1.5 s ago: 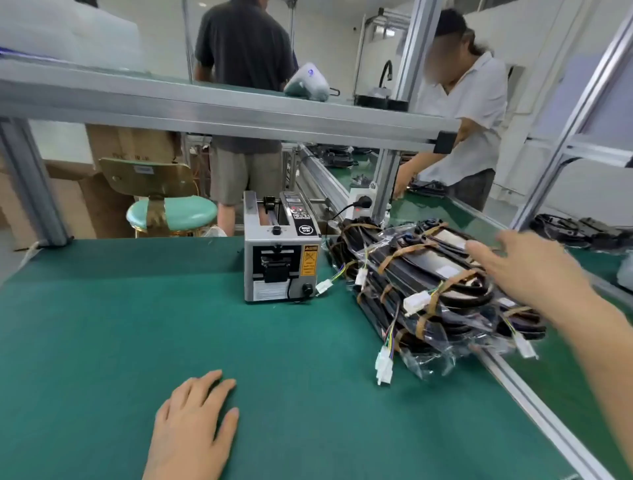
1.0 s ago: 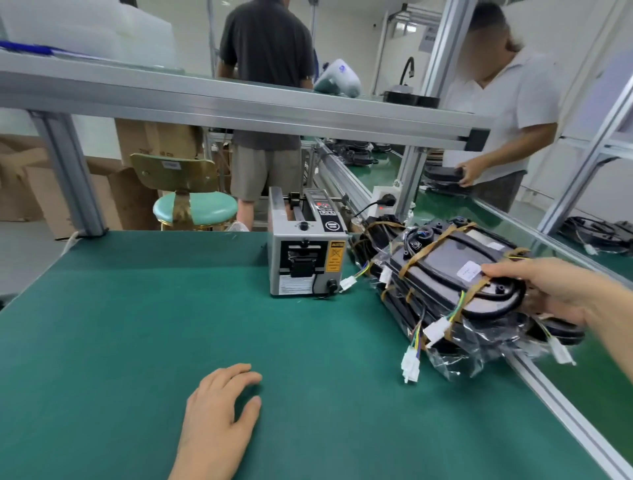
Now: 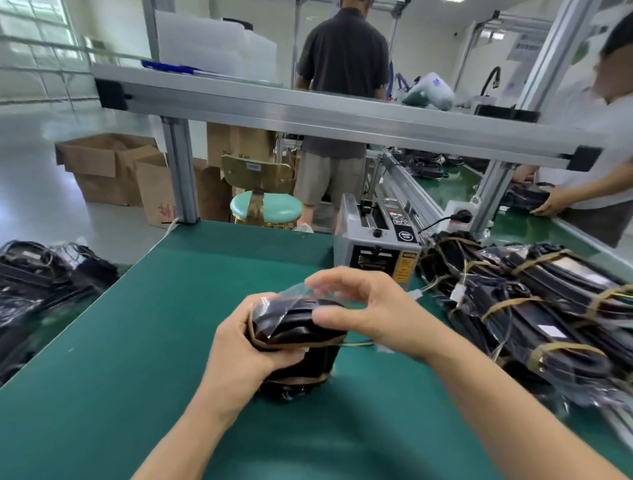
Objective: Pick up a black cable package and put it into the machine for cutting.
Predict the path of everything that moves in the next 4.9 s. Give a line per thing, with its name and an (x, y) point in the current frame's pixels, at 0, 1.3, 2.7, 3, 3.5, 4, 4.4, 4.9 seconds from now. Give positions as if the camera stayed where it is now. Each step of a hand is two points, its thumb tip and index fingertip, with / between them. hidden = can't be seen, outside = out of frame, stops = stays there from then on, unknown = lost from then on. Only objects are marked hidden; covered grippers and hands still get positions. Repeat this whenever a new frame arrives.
black cable package in plastic with rubber bands: (297, 344) (279, 325) (279, 326) (281, 327) (286, 330) (278, 332) (276, 320) (281, 342)
left hand: (307, 362)/(293, 304) (295, 333)/(284, 299) (298, 325)/(291, 288) (300, 326)/(293, 289) (304, 328)/(297, 293) (298, 333)/(292, 295) (260, 327)/(239, 284) (270, 320)/(267, 298)
right hand: (311, 312)/(303, 290) (380, 260)/(380, 263) (303, 306)/(300, 317) (304, 308)/(302, 322) (310, 312)/(312, 307) (295, 311)/(315, 286) (305, 358)/(309, 290) (306, 349)/(297, 299)

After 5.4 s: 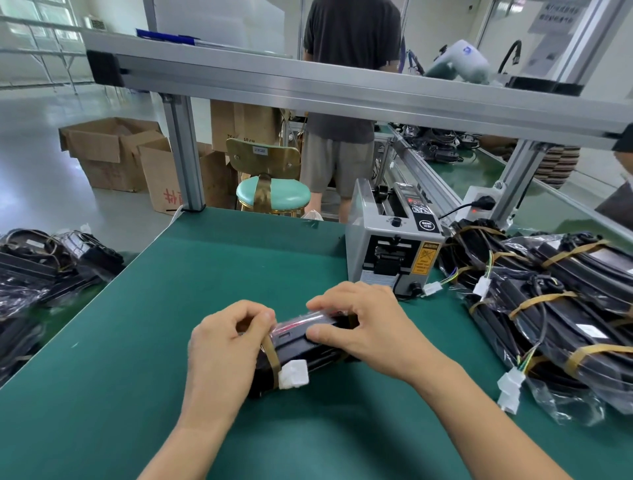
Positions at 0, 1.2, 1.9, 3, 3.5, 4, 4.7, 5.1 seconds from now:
black cable package in plastic with rubber bands: (297, 348) (303, 355) (301, 354) (315, 337) (313, 337) (305, 351) stops
left hand: (270, 313)/(279, 322) (297, 318)/(290, 328) (280, 330)/(294, 323) (316, 381)/(293, 330) (316, 378)/(292, 329) (315, 383)/(294, 334) stops
right hand: (304, 329)/(304, 307) (290, 311)/(296, 319) (288, 308)/(297, 312) (395, 251)/(399, 257) (377, 248)/(375, 258) (306, 341)/(305, 353) (306, 343)/(307, 361) (307, 342)/(307, 359)

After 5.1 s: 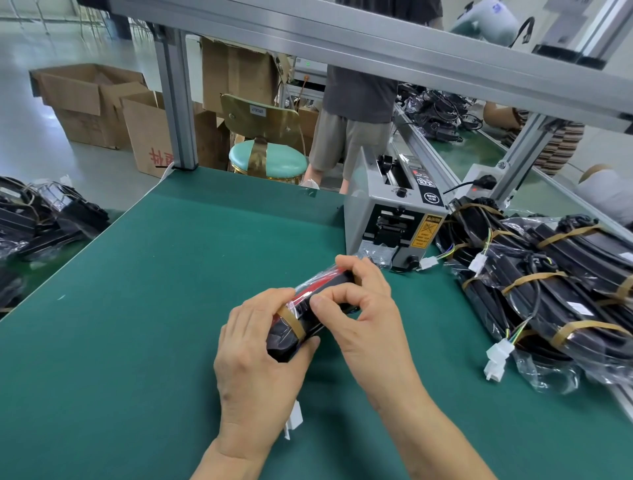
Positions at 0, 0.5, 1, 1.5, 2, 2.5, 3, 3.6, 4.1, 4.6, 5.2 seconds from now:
black cable package in plastic with rubber bands: (307, 313) (306, 313) (305, 315) (304, 313) (305, 317) (313, 315) (318, 313) (280, 307) (307, 311) (316, 293) (319, 295)
left hand: (317, 344)/(297, 294) (316, 345)/(297, 296) (315, 344)/(297, 297) (317, 344)/(298, 294) (314, 344)/(299, 298) (319, 345)/(303, 297) (324, 343)/(306, 299) (273, 338)/(258, 289) (333, 329)/(357, 250) (335, 299)/(327, 273) (335, 301)/(327, 274)
right hand: (311, 303)/(311, 319) (312, 305)/(314, 322) (311, 306)/(312, 319) (307, 302)/(310, 320) (308, 307)/(316, 294) (302, 306)/(331, 265) (289, 317)/(333, 254) (345, 270)/(339, 264) (311, 274)/(311, 284) (408, 231)/(405, 229) (397, 224)/(405, 230)

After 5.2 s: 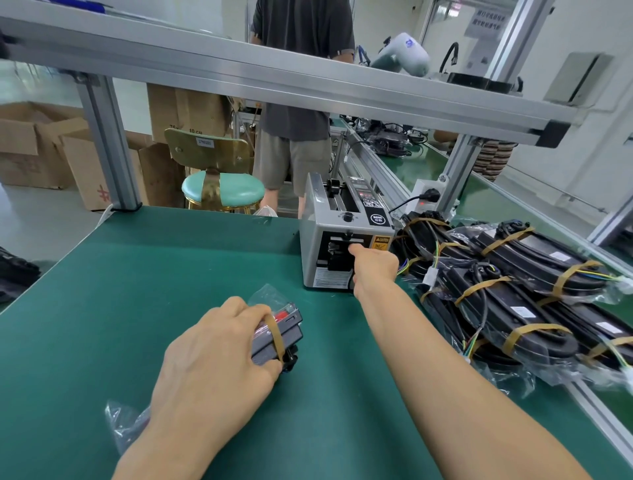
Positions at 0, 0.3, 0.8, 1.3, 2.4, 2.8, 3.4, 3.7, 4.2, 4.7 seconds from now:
left hand: (282, 346)/(272, 317) (283, 346)/(273, 315) (281, 347)/(270, 316) (270, 361)/(279, 300) (276, 365)/(277, 329) (274, 369)/(280, 332) (276, 368)/(277, 332) (277, 367)/(276, 333) (278, 366)/(275, 331) (285, 363)/(280, 330)
right hand: (349, 248)/(356, 253) (356, 250)/(357, 254) (346, 246)/(350, 250) (307, 294)/(305, 308) (290, 315)/(294, 338) (293, 316)/(291, 331) (310, 314)/(315, 299) (278, 328)/(291, 308) (298, 318)/(291, 317) (288, 326)/(289, 314)

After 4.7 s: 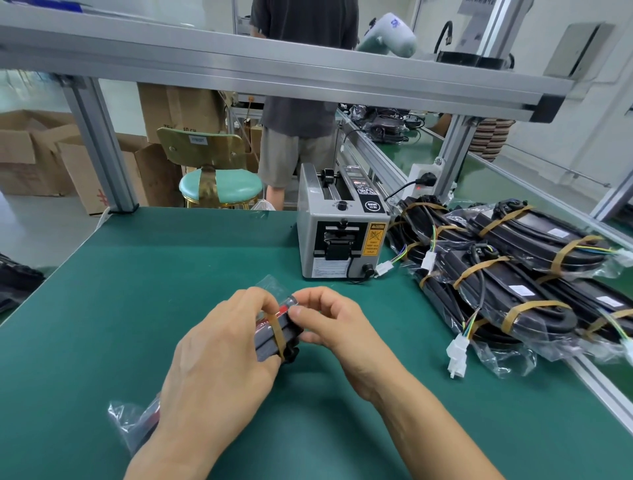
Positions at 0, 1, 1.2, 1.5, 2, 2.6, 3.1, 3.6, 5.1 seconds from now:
black cable package in plastic with rubber bands: (267, 336) (230, 326) (217, 330) (228, 320) (232, 319) (240, 304) (242, 313) (241, 317) (221, 336)
left hand: (283, 352)/(275, 320) (186, 346)/(185, 265) (214, 347)/(213, 275) (231, 337)/(228, 272) (258, 336)/(233, 282) (269, 328)/(240, 281) (276, 331)/(241, 286) (274, 333)/(242, 286) (231, 375)/(216, 308)
right hand: (285, 316)/(285, 304) (262, 334)/(250, 272) (245, 334)/(241, 279) (264, 343)/(246, 264) (352, 242)/(349, 245) (333, 233)/(338, 241) (269, 285)/(265, 297) (266, 286)/(264, 298) (246, 286)/(237, 270)

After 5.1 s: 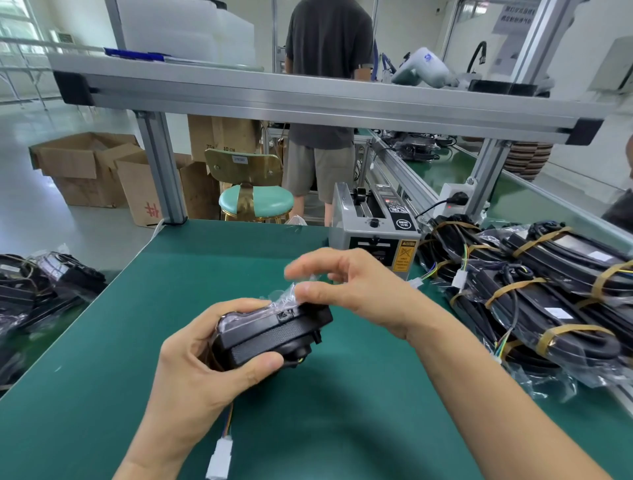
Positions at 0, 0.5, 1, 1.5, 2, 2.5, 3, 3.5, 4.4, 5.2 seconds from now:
black cable package in plastic with rubber bands: (269, 335) (256, 333) (289, 342) (302, 351) (307, 335) (311, 335) (309, 338) (302, 344) stops
left hand: (277, 369)/(267, 309) (246, 362)/(239, 304) (238, 358)/(244, 264) (232, 332)/(219, 309) (289, 363)/(264, 315) (292, 373)/(278, 324) (298, 375)/(284, 330) (308, 379)/(288, 334) stops
right hand: (290, 292)/(284, 277) (300, 275)/(291, 273) (325, 367)/(317, 321) (342, 357)/(320, 324) (364, 315)/(351, 279) (377, 252)/(377, 256) (372, 249)/(381, 258) (294, 350)/(289, 354) (291, 354)/(287, 359) (293, 350)/(291, 364)

